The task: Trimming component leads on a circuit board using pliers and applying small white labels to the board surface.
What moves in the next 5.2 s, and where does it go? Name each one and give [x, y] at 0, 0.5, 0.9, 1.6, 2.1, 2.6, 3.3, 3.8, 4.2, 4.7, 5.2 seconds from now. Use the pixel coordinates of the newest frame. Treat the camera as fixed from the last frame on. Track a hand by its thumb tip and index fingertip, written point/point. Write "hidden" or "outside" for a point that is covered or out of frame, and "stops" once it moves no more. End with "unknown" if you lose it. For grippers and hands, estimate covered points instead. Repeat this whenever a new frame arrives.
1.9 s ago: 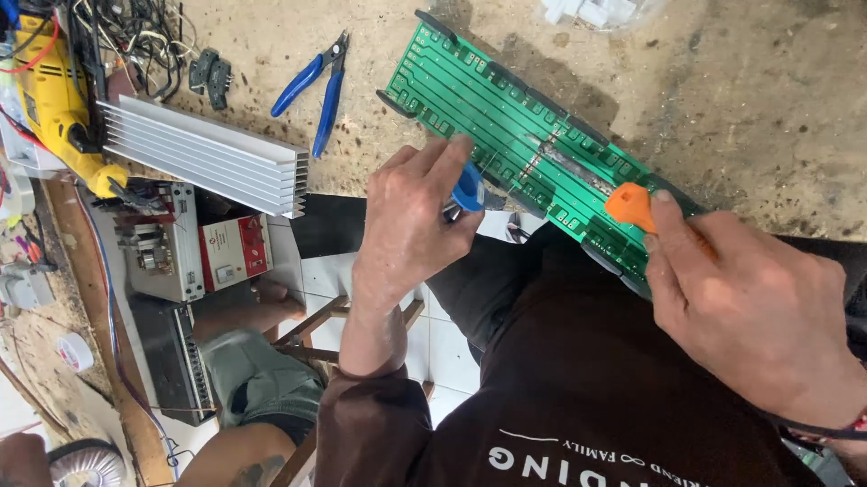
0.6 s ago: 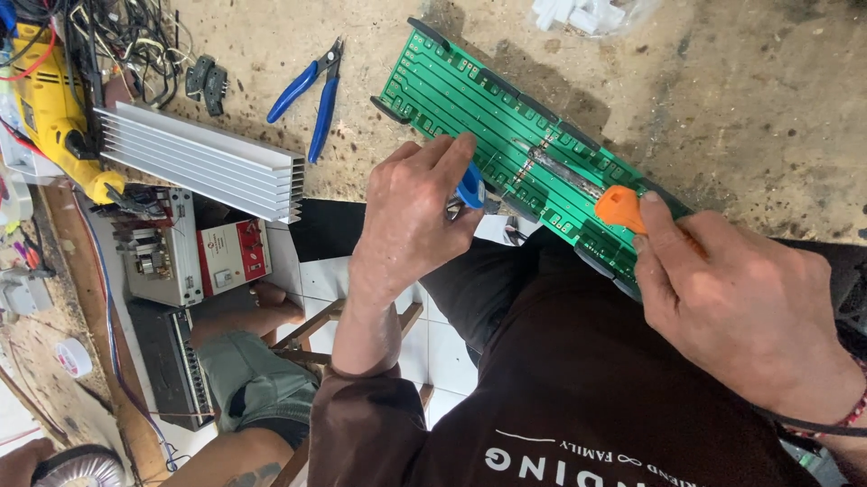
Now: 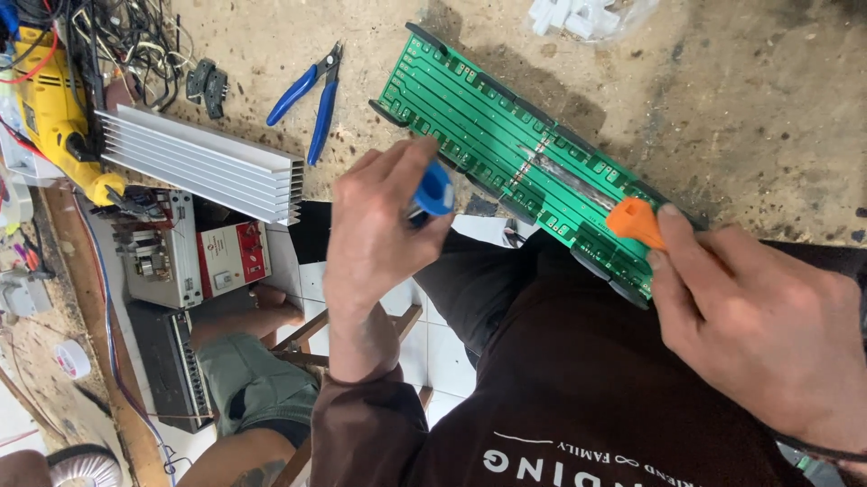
orange-handled soldering iron: [633, 221] [624, 222] [629, 222] [606, 206] [604, 205] [603, 204] [603, 198] [606, 198] [607, 200] [606, 199] [612, 195]
blue solder wire spool: [429, 192] [444, 211] [440, 203] [448, 186] [452, 187] [455, 187] [433, 181] [438, 183] [452, 180] [458, 181] [453, 177]
left hand: [446, 193]/[438, 145] [441, 219]/[458, 172] [435, 204]/[452, 172] [429, 193]/[442, 168] [438, 189]/[451, 171] [436, 185]/[448, 171] [423, 189]/[432, 168] [422, 187]/[434, 172] [437, 185]/[448, 170] [446, 186]/[453, 165] [439, 180]/[448, 161]
right hand: [665, 246]/[662, 216] [659, 244]/[652, 212] [662, 246]/[658, 214] [644, 230]/[634, 188] [639, 239]/[631, 187] [639, 236]/[628, 188] [646, 217]/[628, 184] [645, 217]/[630, 183] [648, 218]/[633, 188] [644, 222]/[631, 186] [651, 225]/[637, 187]

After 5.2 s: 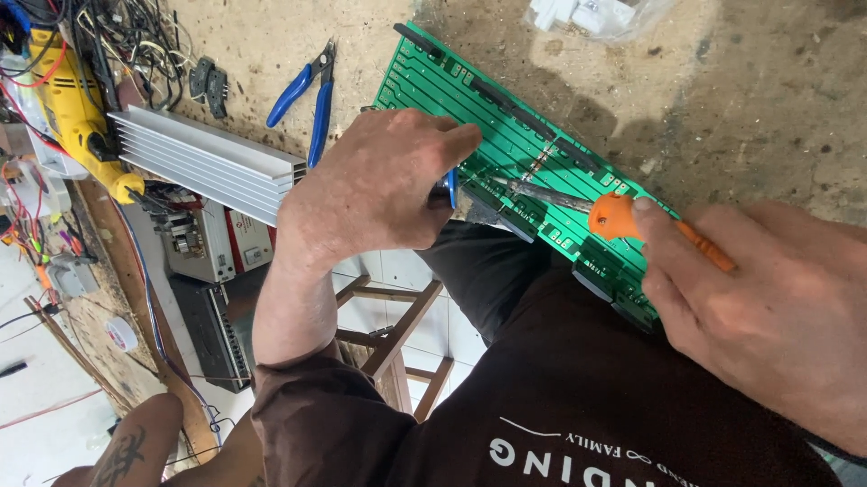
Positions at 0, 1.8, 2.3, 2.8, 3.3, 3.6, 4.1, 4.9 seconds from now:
blue solder wire spool: [447, 187] [305, 144] [328, 148] [324, 155] [338, 140] stops
blue-handled cutting pliers: [313, 89] [313, 89] [313, 89] [313, 89] [313, 89] [313, 89] [301, 86] [546, 286]
left hand: [428, 197]/[434, 181] [322, 134]/[278, 130] [347, 140]/[293, 128] [344, 145]/[291, 137] [376, 209]/[321, 213] [488, 303]/[485, 270] [334, 149]/[305, 119] [514, 363]/[532, 311]

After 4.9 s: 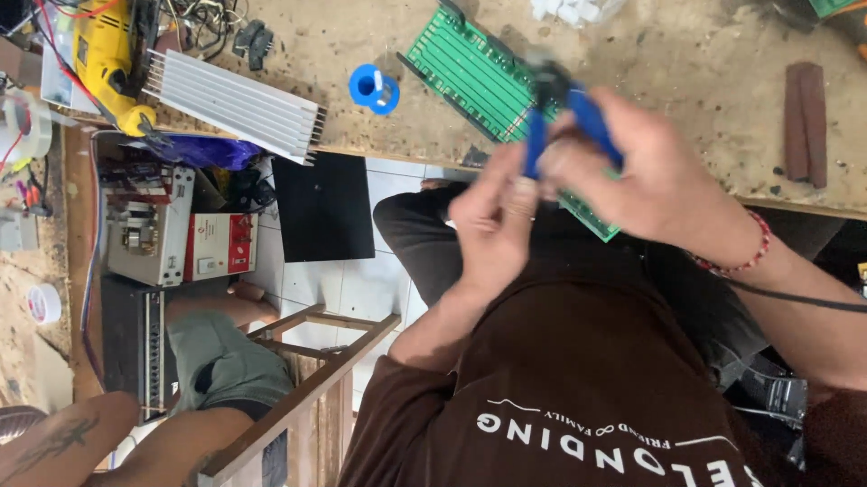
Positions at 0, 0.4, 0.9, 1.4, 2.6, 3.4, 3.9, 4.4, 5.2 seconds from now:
blue-handled cutting pliers: [559, 115] [790, 56] [564, 63] [570, 88] [590, 106] [625, 185] [569, 205] [574, 202] [584, 193]
long green circuit board assembly: [516, 122] [516, 122] [523, 119] [526, 126] [511, 144] [492, 164] [491, 193] [499, 201] [504, 188]
left hand: [529, 183]/[543, 152] [491, 210]/[499, 187] [507, 198]/[537, 185] [489, 197]/[521, 178] [433, 149]/[484, 127] [409, 187]/[407, 138] [453, 263]/[465, 133] [442, 260]/[510, 143] [468, 267]/[517, 139]
right hand: [549, 171]/[544, 157] [743, 78]/[726, 104] [528, 108]/[595, 100] [547, 137]/[599, 127] [556, 180]/[568, 157] [601, 235]/[655, 209] [564, 239]/[607, 237] [570, 230]/[609, 232] [575, 204]/[617, 218]

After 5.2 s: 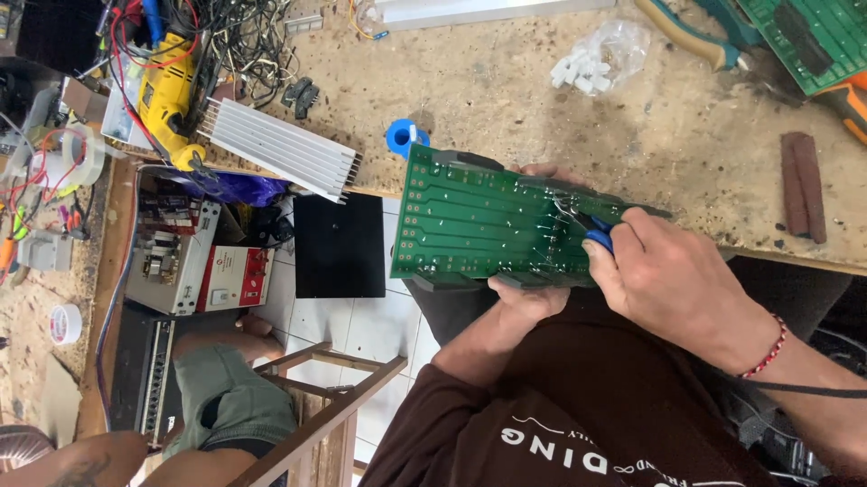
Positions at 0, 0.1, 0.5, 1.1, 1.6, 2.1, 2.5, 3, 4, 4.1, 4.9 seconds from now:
blue-handled cutting pliers: [600, 234] [600, 233] [601, 229] [601, 228] [599, 229] [602, 226] [618, 243] [603, 243] stops
left hand: [493, 296]/[540, 184] [490, 293]/[540, 183] [497, 295]/[555, 181] [484, 280]/[551, 175] [487, 280]/[537, 172] [492, 278]/[526, 169] [485, 285]/[509, 174] [478, 291]/[508, 174] [481, 290]/[511, 177] [480, 289]/[512, 175] [480, 273]/[522, 169]
right hand: [592, 244]/[631, 258] [592, 245]/[633, 259] [592, 249]/[639, 256] [587, 244]/[637, 262] [587, 242]/[631, 259] [579, 239]/[637, 254] [603, 262]/[650, 260] [585, 257]/[637, 262] [581, 254]/[645, 268] [580, 251]/[647, 267] [579, 258]/[640, 261]

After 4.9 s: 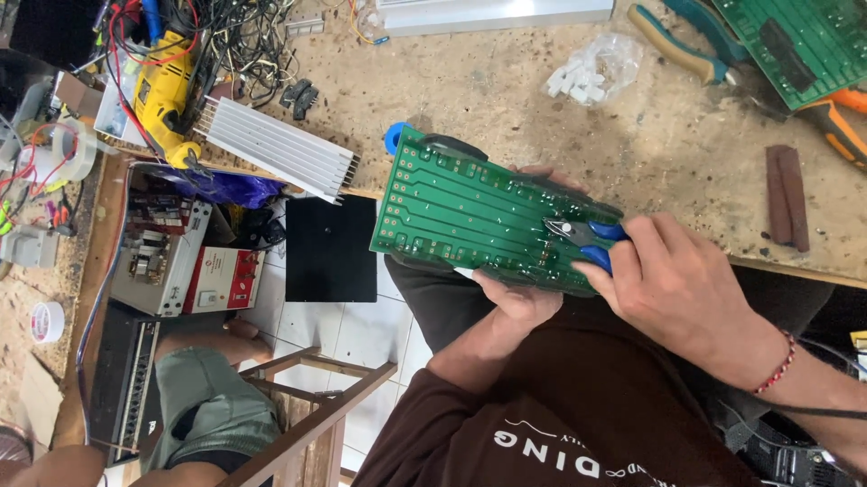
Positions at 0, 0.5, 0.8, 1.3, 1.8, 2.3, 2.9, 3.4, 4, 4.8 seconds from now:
blue-handled cutting pliers: [599, 243] [598, 242] [600, 249] [602, 248] [600, 250] [600, 253] [601, 262] [601, 263] [601, 264] [600, 283]
left hand: [479, 274]/[522, 173] [485, 274]/[523, 173] [492, 269]/[534, 170] [497, 266]/[540, 166] [485, 266]/[557, 174] [479, 241]/[548, 174] [484, 272]/[531, 175] [485, 269]/[545, 173] [487, 261]/[569, 174] [492, 271]/[561, 177]
right hand: [575, 263]/[636, 266] [573, 253]/[637, 272] [588, 264]/[632, 275] [583, 264]/[638, 265] [580, 265]/[640, 279] [580, 265]/[638, 279] [583, 277]/[642, 287] [573, 279]/[640, 291] [577, 276]/[639, 293] [575, 301]/[639, 301]

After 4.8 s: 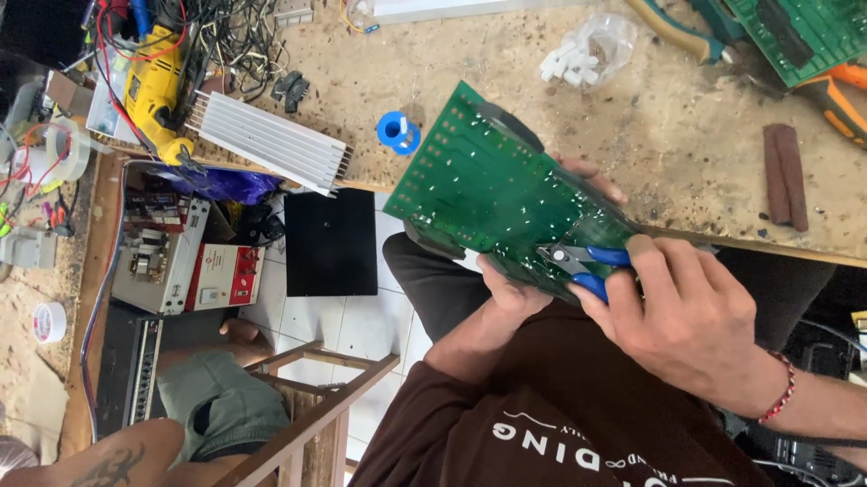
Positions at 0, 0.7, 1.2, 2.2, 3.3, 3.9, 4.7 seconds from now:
blue-handled cutting pliers: [596, 269] [595, 272] [598, 282] [585, 289] [584, 283] stops
left hand: [486, 260]/[554, 162] [481, 250]/[570, 160] [466, 248]/[560, 163] [463, 251]/[563, 168] [468, 250]/[573, 166] [465, 249]/[560, 162] [467, 249]/[563, 163]
right hand: [571, 288]/[636, 287] [570, 287]/[636, 301] [572, 298]/[639, 310] [598, 295]/[627, 317] [587, 290]/[625, 317] [581, 290]/[622, 308] [575, 289]/[620, 310]

